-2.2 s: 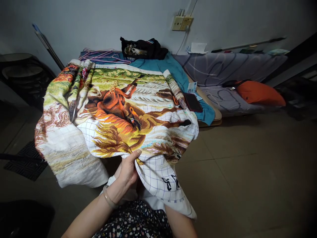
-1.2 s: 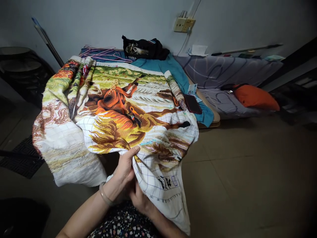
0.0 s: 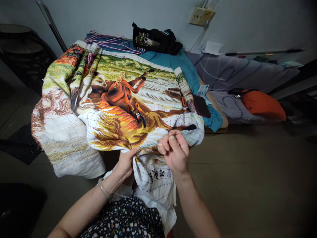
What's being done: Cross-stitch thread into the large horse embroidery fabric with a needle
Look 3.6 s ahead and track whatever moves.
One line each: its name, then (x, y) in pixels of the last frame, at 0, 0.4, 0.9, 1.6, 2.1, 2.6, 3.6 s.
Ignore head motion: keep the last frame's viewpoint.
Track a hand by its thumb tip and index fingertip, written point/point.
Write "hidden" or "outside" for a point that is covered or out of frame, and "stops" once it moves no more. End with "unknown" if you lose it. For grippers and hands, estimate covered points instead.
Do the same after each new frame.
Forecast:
needle with thread: (160, 141) (153, 144) (142, 148) (141, 143) stops
right hand: (169, 136)/(169, 138) (156, 144)/(155, 145) (146, 147)/(142, 148) (144, 141)/(144, 144) (142, 142)/(143, 145) (146, 140)/(143, 145) (143, 142)/(141, 146)

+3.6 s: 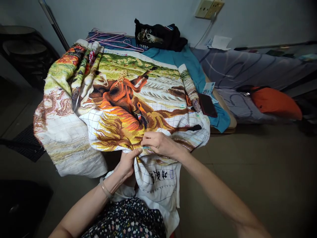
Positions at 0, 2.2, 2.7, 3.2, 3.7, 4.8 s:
needle with thread: (141, 145) (143, 151) (143, 151) (143, 146) (168, 137) (145, 148)
right hand: (145, 143)/(142, 148) (144, 152)/(143, 153) (146, 151)/(143, 154) (144, 147)/(141, 141) (171, 135)/(168, 138) (149, 148)/(143, 148)

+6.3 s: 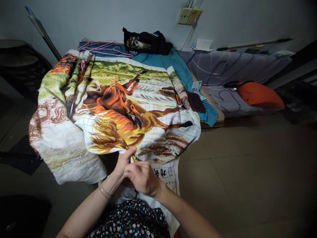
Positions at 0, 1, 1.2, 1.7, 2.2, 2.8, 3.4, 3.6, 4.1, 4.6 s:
needle with thread: (125, 173) (138, 148) (138, 144) (138, 144) (136, 146) (139, 173) (141, 149) stops
right hand: (129, 169)/(126, 171) (143, 148)/(142, 149) (142, 144)/(141, 146) (141, 140)/(138, 145) (141, 144)/(139, 147) (144, 171)/(142, 175) (146, 150)/(140, 149) (146, 150)/(141, 150) (144, 150)/(142, 151) (145, 148)/(139, 149)

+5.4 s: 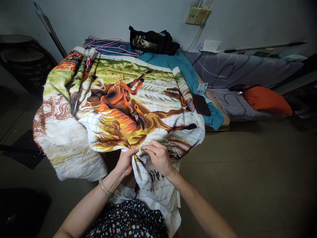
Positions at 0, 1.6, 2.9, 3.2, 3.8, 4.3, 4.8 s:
needle with thread: (141, 149) (124, 178) (141, 152) (141, 152) (140, 147) (150, 146) (144, 150)
right hand: (147, 147)/(140, 149) (129, 177)/(126, 180) (144, 152)/(142, 154) (144, 152)/(141, 153) (144, 144)/(140, 147) (153, 145)/(150, 145) (148, 151)/(142, 151)

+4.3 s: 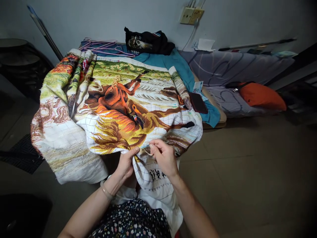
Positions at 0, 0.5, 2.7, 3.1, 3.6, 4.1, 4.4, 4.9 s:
needle with thread: (149, 146) (143, 150) (136, 164) (142, 152) stops
right hand: (151, 144)/(148, 145) (147, 150)/(141, 151) (141, 166)/(135, 166) (146, 151)/(141, 151) (145, 151)/(140, 152) (145, 152)/(140, 153) (144, 151)/(140, 153) (144, 148)/(141, 151)

